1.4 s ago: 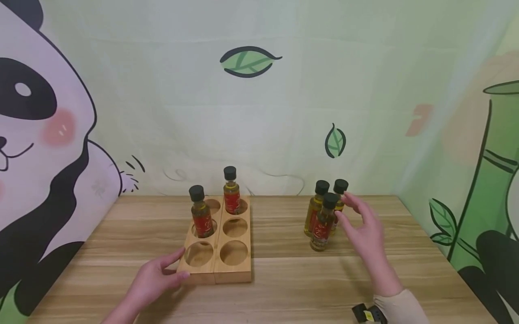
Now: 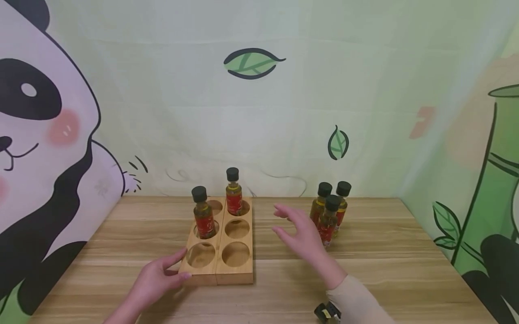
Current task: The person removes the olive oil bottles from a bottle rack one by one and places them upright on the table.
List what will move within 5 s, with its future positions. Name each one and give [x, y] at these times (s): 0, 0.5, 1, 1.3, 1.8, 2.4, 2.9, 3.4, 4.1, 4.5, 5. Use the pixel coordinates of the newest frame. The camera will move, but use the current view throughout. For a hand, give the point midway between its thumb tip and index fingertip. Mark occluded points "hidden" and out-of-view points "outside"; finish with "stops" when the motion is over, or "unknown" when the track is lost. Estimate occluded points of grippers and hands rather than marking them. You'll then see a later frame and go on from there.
olive oil bottle with red label and black cap: [234, 193] [234, 193] [234, 193] [234, 193] [234, 193] [234, 193] [233, 194] [235, 196] [242, 191] [248, 190] [266, 206]
right hand: [269, 213] [250, 202] [242, 187] [240, 180] [235, 175] [231, 173] [229, 173] [231, 176] [239, 171] [245, 169] [263, 181]

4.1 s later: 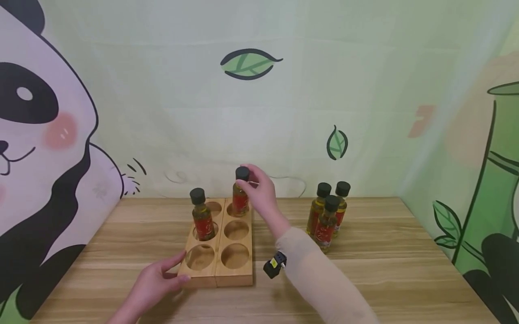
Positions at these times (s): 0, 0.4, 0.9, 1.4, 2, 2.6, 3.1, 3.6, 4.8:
olive oil bottle with red label and black cap: [241, 193] [247, 191] [265, 207] [289, 230] [313, 240] [339, 241] [350, 235] [347, 230] [344, 226]
right hand: [238, 172] [243, 170] [262, 182] [285, 200] [310, 211] [337, 212] [345, 205] [342, 201] [339, 196]

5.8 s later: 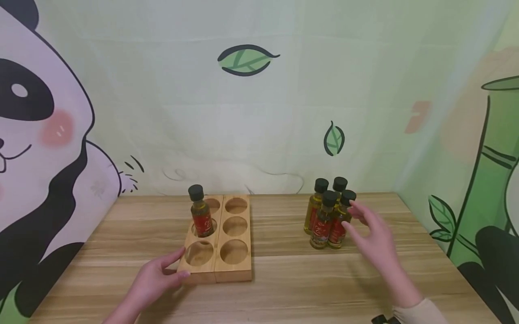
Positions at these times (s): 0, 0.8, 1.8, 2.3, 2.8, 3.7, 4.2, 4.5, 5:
right hand: [337, 208] [298, 219] [254, 220] [235, 214] [221, 203] [207, 192] [200, 191] stops

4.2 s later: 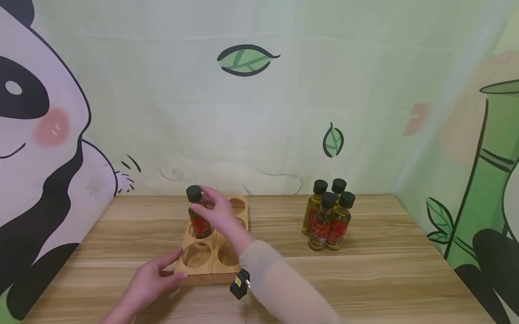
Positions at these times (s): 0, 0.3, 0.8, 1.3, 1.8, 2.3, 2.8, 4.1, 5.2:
olive oil bottle with red label and black cap: [199, 214] [199, 214] [200, 216] [202, 213] [209, 206] [231, 207] [261, 217] [332, 239] [336, 237]
right hand: [198, 192] [196, 192] [198, 194] [201, 193] [209, 184] [230, 183] [260, 193] [328, 214] [334, 212]

